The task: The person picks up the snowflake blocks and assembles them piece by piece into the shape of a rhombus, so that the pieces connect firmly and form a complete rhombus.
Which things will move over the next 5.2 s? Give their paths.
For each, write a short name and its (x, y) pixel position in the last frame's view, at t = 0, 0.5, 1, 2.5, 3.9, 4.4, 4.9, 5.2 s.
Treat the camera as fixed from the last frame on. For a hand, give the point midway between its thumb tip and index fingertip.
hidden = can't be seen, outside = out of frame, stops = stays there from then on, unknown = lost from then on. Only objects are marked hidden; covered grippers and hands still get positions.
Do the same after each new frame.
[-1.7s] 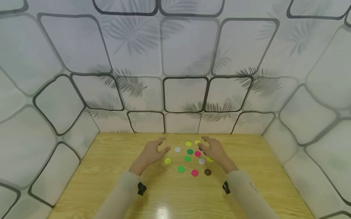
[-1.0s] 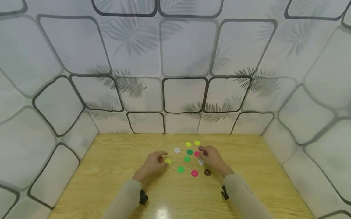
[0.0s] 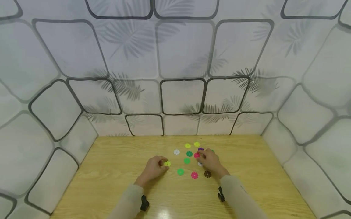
yellow snowflake block: (167, 164) (167, 163) (167, 163) (174, 152) (178, 153) stops
pink snowflake block: (197, 156) (197, 156) (197, 157) (191, 152) (185, 153) stops
left hand: (168, 164) (168, 164) (168, 164) (175, 151) (178, 151) stops
right hand: (197, 155) (196, 156) (197, 157) (191, 152) (185, 154) stops

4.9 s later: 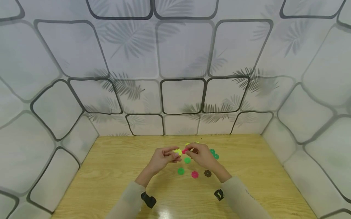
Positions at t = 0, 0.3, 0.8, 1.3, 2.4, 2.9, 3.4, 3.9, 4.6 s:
right hand: (184, 152) (184, 151) (184, 151) (183, 151) (194, 154) (200, 159) (202, 162) stops

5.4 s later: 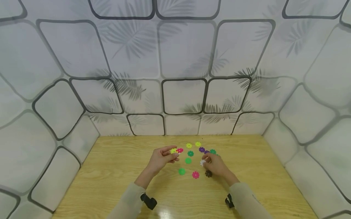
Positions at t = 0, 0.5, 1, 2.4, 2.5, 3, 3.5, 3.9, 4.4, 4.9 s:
white snowflake block: (203, 162) (200, 157) (193, 152) (188, 150) (188, 150) (187, 150) (186, 151) (187, 152) stops
left hand: (178, 149) (178, 150) (179, 150) (180, 150) (180, 150) (180, 150) (180, 149) (183, 153) stops
right hand: (203, 161) (200, 155) (194, 150) (188, 147) (188, 147) (187, 148) (186, 149) (187, 150) (186, 151) (189, 150)

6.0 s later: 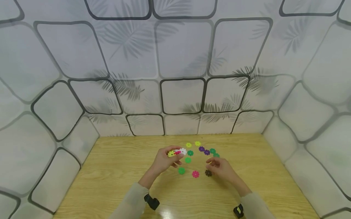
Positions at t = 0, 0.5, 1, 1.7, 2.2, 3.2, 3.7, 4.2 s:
brown snowflake block: (208, 173) (208, 172) (208, 173) (208, 173) (207, 173) (200, 158) (197, 154) (194, 152)
right hand: (206, 164) (207, 169) (208, 173) (208, 173) (207, 173) (201, 158) (198, 155) (194, 152)

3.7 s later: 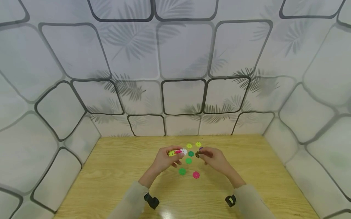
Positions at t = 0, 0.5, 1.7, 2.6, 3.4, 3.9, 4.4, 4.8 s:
brown snowflake block: (198, 155) (195, 152) (191, 152) stops
right hand: (199, 155) (195, 153) (191, 152) (190, 151) (188, 152) stops

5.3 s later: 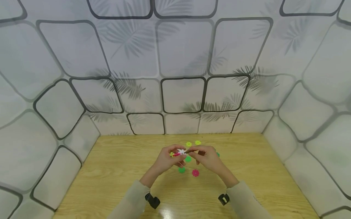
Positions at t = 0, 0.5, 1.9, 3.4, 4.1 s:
pink snowflake block: (196, 173) (196, 173) (196, 173) (196, 172) (195, 163)
left hand: (186, 153) (186, 153) (182, 148) stops
right hand: (188, 153) (188, 153) (196, 167) (194, 173) (195, 164)

